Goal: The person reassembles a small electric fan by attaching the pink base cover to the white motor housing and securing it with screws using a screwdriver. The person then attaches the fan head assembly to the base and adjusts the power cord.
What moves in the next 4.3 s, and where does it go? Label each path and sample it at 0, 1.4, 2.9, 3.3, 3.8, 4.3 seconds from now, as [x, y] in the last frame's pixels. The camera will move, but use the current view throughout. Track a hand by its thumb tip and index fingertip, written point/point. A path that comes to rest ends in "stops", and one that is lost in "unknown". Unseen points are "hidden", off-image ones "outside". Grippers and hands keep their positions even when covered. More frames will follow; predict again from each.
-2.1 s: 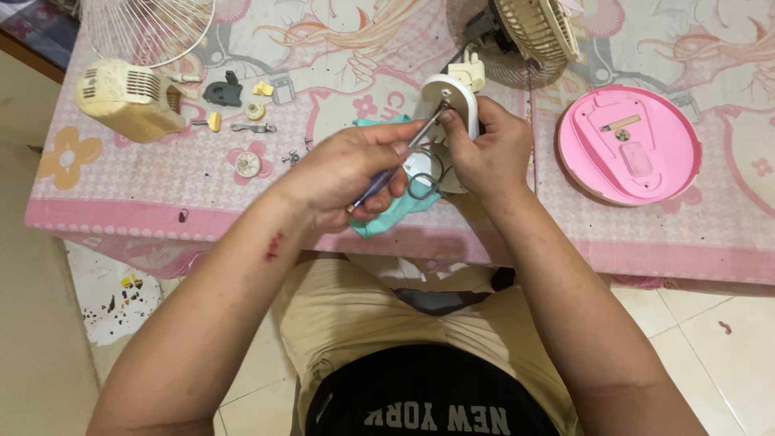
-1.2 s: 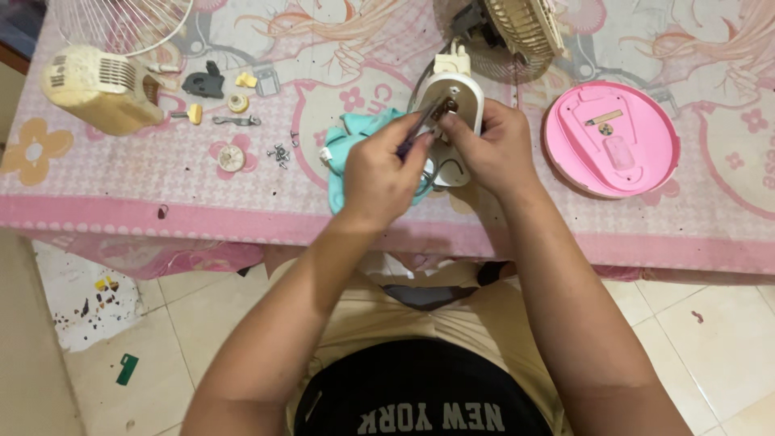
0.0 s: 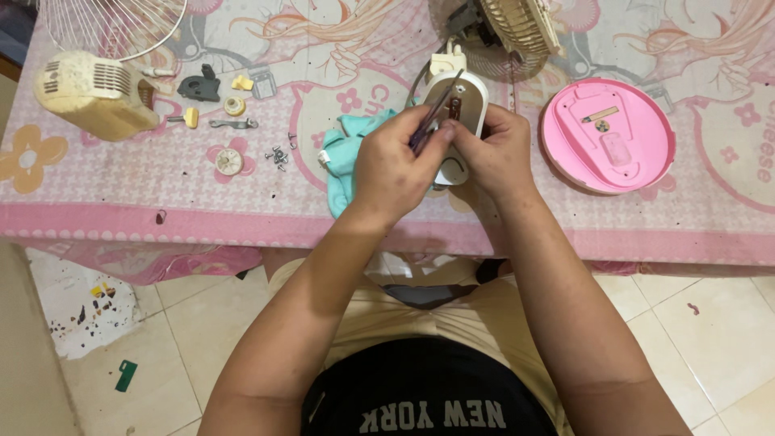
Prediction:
blue-handled screwdriver: [431, 119] [407, 136] [410, 133] [409, 132] [396, 134] [396, 134]
white fan stand housing: [454, 125] [442, 125] [434, 124] stops
left hand: [450, 132]/[437, 112] [391, 168]/[403, 123] [391, 171]/[398, 135] [391, 173]/[394, 133] [389, 145]/[392, 143] [389, 149]/[402, 160]
right hand: [448, 123]/[446, 115] [438, 124]/[439, 117] [429, 123]/[436, 112] stops

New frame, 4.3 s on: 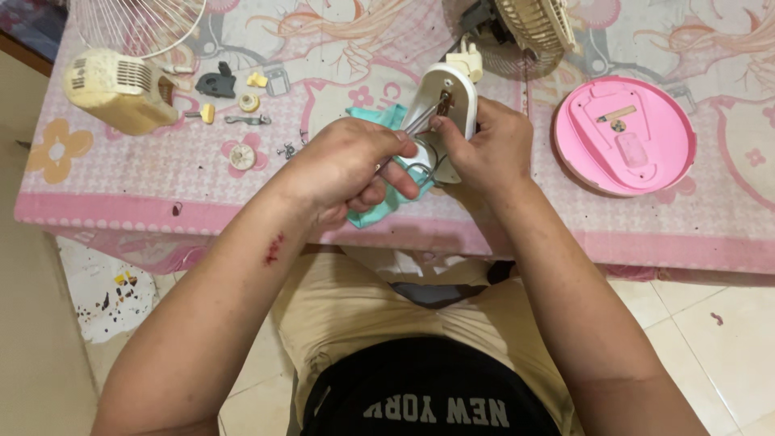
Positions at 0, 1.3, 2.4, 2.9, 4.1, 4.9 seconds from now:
blue-handled screwdriver: [406, 131] [413, 139] [411, 127] [411, 127] [424, 111] [420, 118]
left hand: [399, 146]/[412, 156] [422, 160]/[434, 107] [402, 137]/[410, 129] [403, 144]/[422, 132] [397, 156]/[401, 109] [393, 160]/[417, 114]

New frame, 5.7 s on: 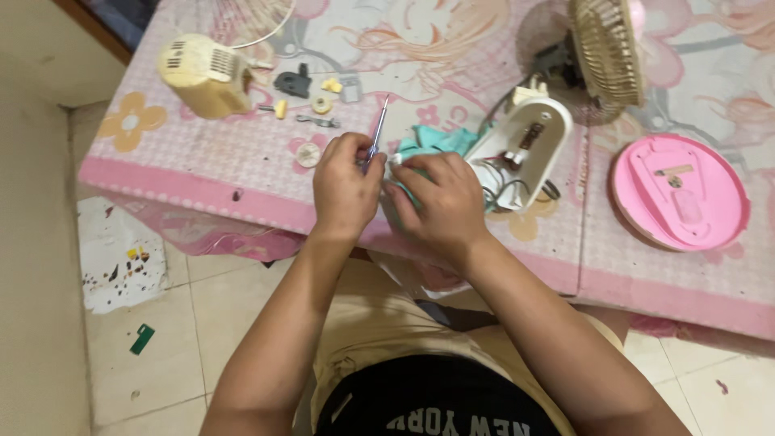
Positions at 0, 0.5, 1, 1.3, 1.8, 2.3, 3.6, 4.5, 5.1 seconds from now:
round pink base cover: [679, 193] [679, 193] [679, 193] [679, 193] [663, 197] [695, 219] [582, 210] [533, 161] [554, 123]
left hand: [382, 155]/[370, 143] [379, 157]/[367, 148] [484, 205]/[490, 188] [626, 245]/[657, 220] [609, 225]/[623, 217] [637, 251]/[664, 239] [484, 212]/[486, 190] [488, 158]/[489, 132] [486, 124]/[491, 106]
right hand: [394, 191]/[398, 175] [388, 184]/[386, 172] [571, 226]/[589, 214] [721, 232]/outside [683, 232]/[748, 236] [759, 262]/outside [679, 215]/[662, 226] [643, 226]/[590, 158] [649, 189]/[605, 135]

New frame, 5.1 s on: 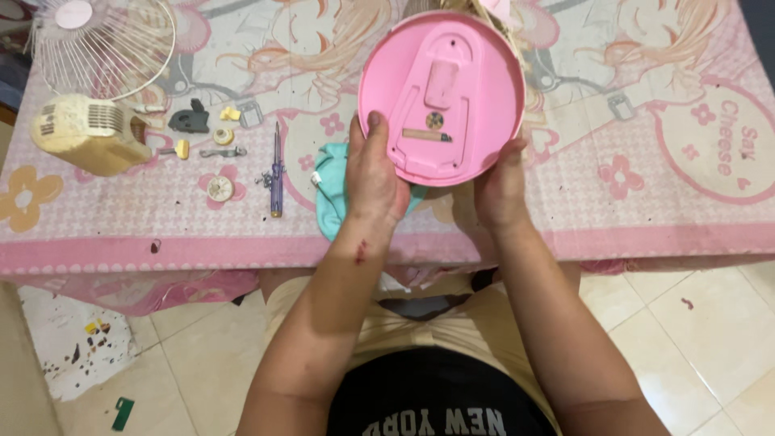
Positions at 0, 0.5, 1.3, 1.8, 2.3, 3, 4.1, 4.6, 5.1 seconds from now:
round pink base cover: [441, 98] [417, 83] [419, 96] [419, 108] [425, 114] [427, 138] [459, 93] [399, 62] [402, 69]
left hand: [376, 114]/[382, 95] [355, 115]/[351, 93] [352, 119]/[358, 102] [405, 140]/[380, 110] [413, 149]/[390, 123] [417, 133]/[411, 86] [429, 110]/[422, 87] [359, 70]/[373, 67] [363, 81]/[376, 79]
right hand: [526, 138]/[488, 98] [458, 135]/[457, 118] [438, 160]/[451, 163] [439, 172]/[446, 160] [452, 159]/[455, 122] [441, 162]/[448, 136] [584, 55]/[504, 51] [472, 145]/[463, 132] [448, 140]/[457, 115]

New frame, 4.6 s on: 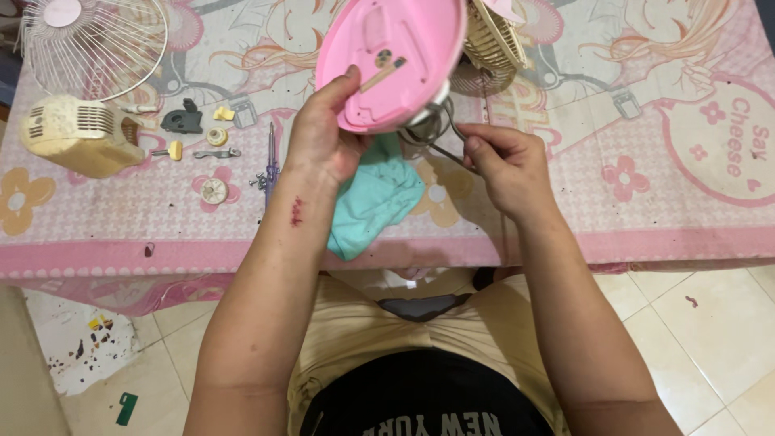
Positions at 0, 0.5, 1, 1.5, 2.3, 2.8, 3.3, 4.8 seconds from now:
white fan stand housing: [426, 119] [426, 125] [425, 127] [424, 126] [430, 127] [420, 130] [420, 161] hidden
round pink base cover: [391, 58] [394, 66] [386, 67] [382, 70] [388, 68] [380, 65] [395, 81] [447, 154]
dark power cord with cream plug: [436, 136] [435, 135] [418, 139] [420, 149] [427, 157] [418, 169] [416, 178] [405, 87]
left hand: [349, 68]/[364, 64] [353, 80]/[368, 76] [352, 81]/[368, 82] [350, 84]/[368, 82] [351, 83]/[371, 78] [343, 80]/[362, 73] [354, 103]/[367, 87] [413, 174]/[407, 138]
right hand: [470, 144]/[461, 130] [443, 141]/[452, 114] [427, 175]/[428, 172] [421, 201]/[425, 186] [422, 171]/[430, 167] [421, 186]/[424, 178] [420, 177]/[420, 169] [468, 162]/[468, 137]

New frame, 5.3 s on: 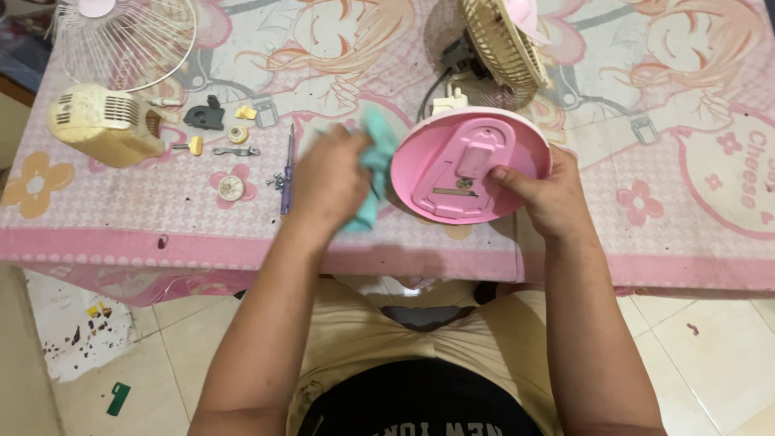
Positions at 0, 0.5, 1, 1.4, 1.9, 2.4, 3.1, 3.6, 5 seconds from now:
teal cloth: [371, 167] [330, 136] stops
left hand: [360, 167]/[371, 146] [404, 165]/[384, 111] [447, 151]/[438, 131] [423, 157]/[394, 106] [271, 195]/[260, 179] [271, 189]/[268, 169] [272, 185]/[271, 174] [282, 191]/[281, 181] [461, 131]/[441, 118]
right hand: [494, 172]/[497, 149] [502, 162]/[507, 136] [487, 172]/[487, 147] [511, 153]/[560, 117] [309, 205]/[310, 196] [301, 184]/[289, 176] [301, 189]/[288, 177] [353, 193]/[350, 182] [468, 138]/[476, 127]

